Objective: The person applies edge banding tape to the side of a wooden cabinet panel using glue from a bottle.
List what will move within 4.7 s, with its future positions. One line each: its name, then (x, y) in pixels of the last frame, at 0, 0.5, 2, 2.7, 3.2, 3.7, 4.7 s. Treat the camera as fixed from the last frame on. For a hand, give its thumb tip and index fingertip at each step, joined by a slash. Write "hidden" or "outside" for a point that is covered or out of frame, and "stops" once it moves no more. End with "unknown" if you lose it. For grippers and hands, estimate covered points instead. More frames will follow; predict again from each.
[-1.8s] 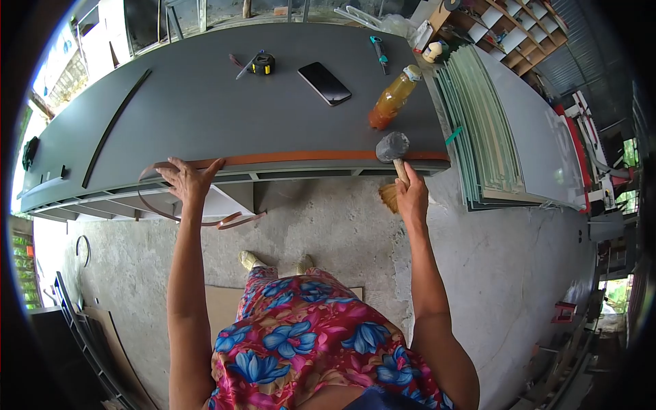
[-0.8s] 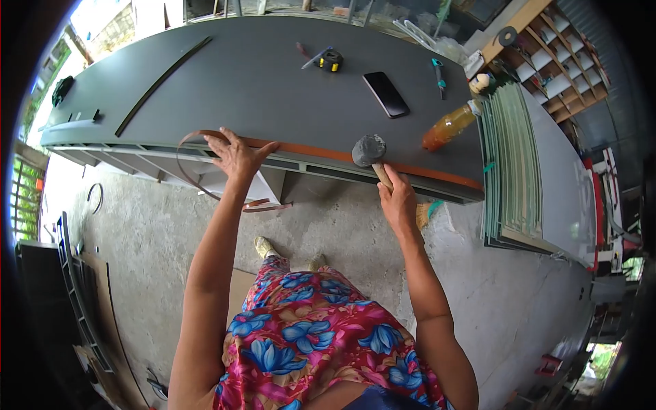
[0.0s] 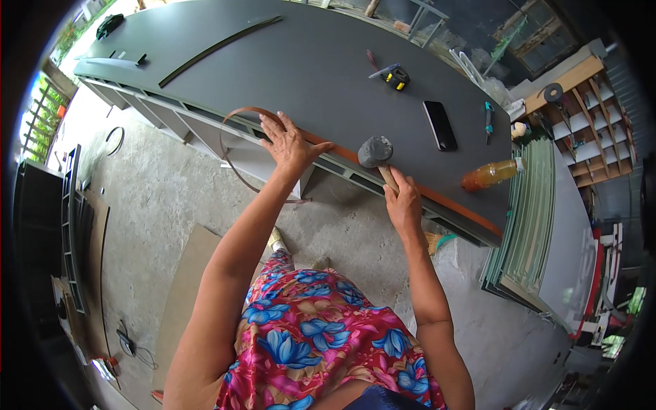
rubber mallet with wooden handle: (378, 158) (361, 150) (498, 236) (502, 239) (502, 238) (504, 232) (500, 227)
orange-brown edge banding strip: (331, 147) (322, 142) hidden (346, 155) hidden hidden hidden
right hand: (387, 187)/(392, 167) (374, 177)/(377, 157) (494, 255)/(504, 245) (503, 258)/(512, 248) (503, 252)/(511, 243) (502, 240)/(507, 238) (498, 236)/(503, 235)

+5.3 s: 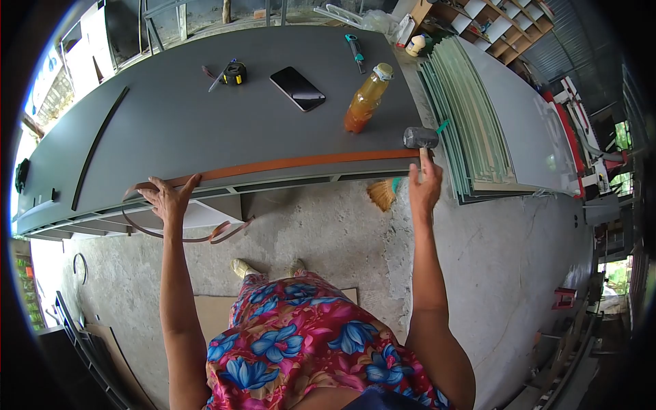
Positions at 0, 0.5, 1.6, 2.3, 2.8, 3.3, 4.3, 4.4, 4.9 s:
orange-brown edge banding strip: (218, 173) (210, 175) (132, 192) (129, 195) (153, 193) (185, 191) (94, 213) (106, 209) (94, 206)
left hand: (198, 180)/(149, 178) (197, 180)/(148, 182) (112, 200)/(109, 210) (79, 224)/(87, 226) (142, 219)/(155, 234) (160, 215)/(174, 219) (64, 237)/(65, 234) (59, 233)/(60, 230) (66, 221)/(67, 217)
right hand: (413, 166)/(423, 157) (280, 194)/(281, 169) (202, 211)/(187, 177) stops

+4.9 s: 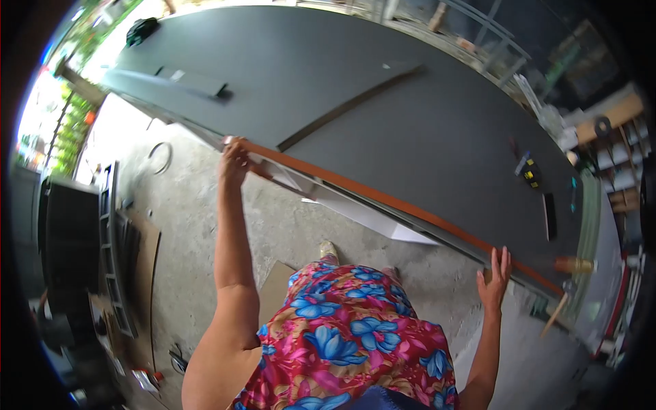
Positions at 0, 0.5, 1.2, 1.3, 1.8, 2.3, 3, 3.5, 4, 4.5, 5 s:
orange-brown edge banding strip: (343, 181) (392, 200) (347, 182) (343, 180) (333, 178) (296, 162) (271, 154) (257, 146) (241, 139) (218, 131) (195, 123)
long dark metal square ruler: (353, 102) (353, 102) (353, 102) (353, 102) (353, 102) (355, 100) (376, 78) stops
left hand: (235, 142)/(237, 138) (232, 143)/(230, 133) (233, 141)/(234, 136) (233, 138)/(234, 133) (233, 140)/(235, 133) (236, 140)/(237, 134) (236, 140)/(239, 136) (237, 140)/(239, 137) (203, 126)/(207, 124) (157, 109)/(160, 105) (147, 100)/(149, 98)
right hand: (482, 274)/(496, 250) (478, 270)/(496, 251) (477, 266)/(497, 248) (477, 263)/(498, 245) (410, 176)/(416, 149) (307, 124)/(298, 104) (299, 82)/(301, 62) (276, 159)/(269, 143) stops

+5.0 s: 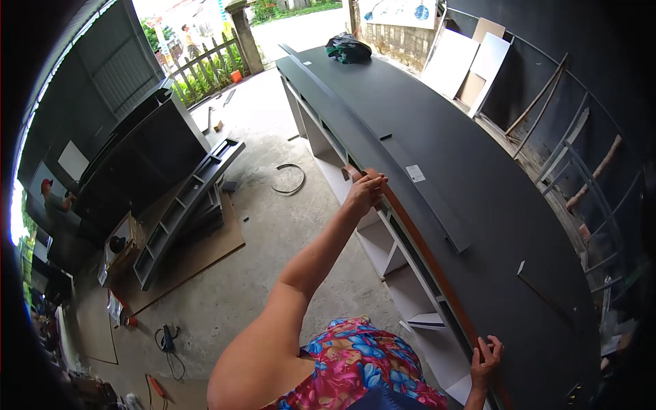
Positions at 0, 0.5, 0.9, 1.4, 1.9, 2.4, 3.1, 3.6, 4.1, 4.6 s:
orange-brown edge banding strip: (436, 272) (450, 289) (448, 288) (457, 314) (458, 325) (449, 289) (423, 245) (419, 243) (425, 253) (425, 253)
left hand: (379, 177)/(381, 175) (382, 173)/(383, 171) (377, 169)/(377, 166) (364, 170)/(365, 165) (364, 173)/(367, 168) (375, 178)/(373, 173) (375, 178)/(373, 173) (376, 180)/(373, 174) (376, 180)/(374, 175) (367, 175)/(366, 173)
right hand: (477, 351)/(481, 341) (478, 350)/(482, 340) (477, 349)/(482, 339) (478, 347)/(485, 337) (481, 351)/(488, 342) (481, 346)/(487, 338) (441, 281)/(446, 271) (380, 212)/(383, 192) (382, 214)/(382, 190) (379, 220)/(382, 191)

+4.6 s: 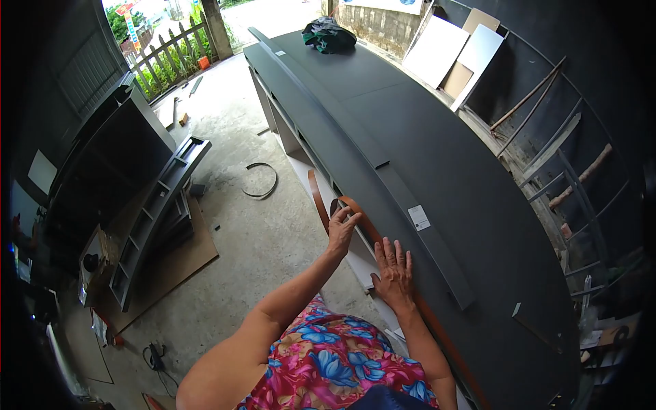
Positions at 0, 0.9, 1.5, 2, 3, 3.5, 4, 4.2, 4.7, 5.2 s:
orange-brown edge banding strip: (426, 313) (367, 224) (357, 213) (362, 215) (368, 224) (359, 205) (353, 205) (370, 237) (416, 306) (414, 304)
left hand: (359, 215)/(356, 209) (306, 131)/(309, 131) (288, 111)/(289, 107) (301, 117)/(301, 111) (297, 114)/(294, 110) (286, 101)/(285, 101) (286, 101)/(282, 99) (287, 96)/(280, 96) (289, 93)/(283, 92) (289, 92)/(280, 88)
right hand: (376, 275)/(380, 245) (377, 271)/(377, 241) (375, 273)/(376, 240) (373, 273)/(376, 239) (372, 269)/(383, 239) (372, 262)/(392, 237) (373, 254)/(392, 229) (376, 257)/(397, 230) (373, 254)/(401, 232) (372, 246)/(402, 233)

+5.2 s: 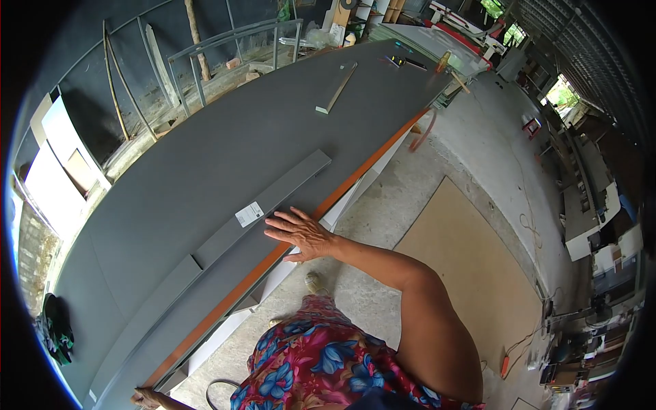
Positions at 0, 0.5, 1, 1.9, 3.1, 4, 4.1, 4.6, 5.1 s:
orange-brown edge banding strip: (323, 209) (264, 275) (226, 313) (182, 346) (123, 396) (107, 408) outside outside (138, 409)
right hand: (286, 260)/(268, 231) (290, 252)/(271, 231) (295, 251)/(287, 245) (253, 312)/(260, 313) (133, 394)/(143, 392) outside outside outside (151, 394)/(155, 394)

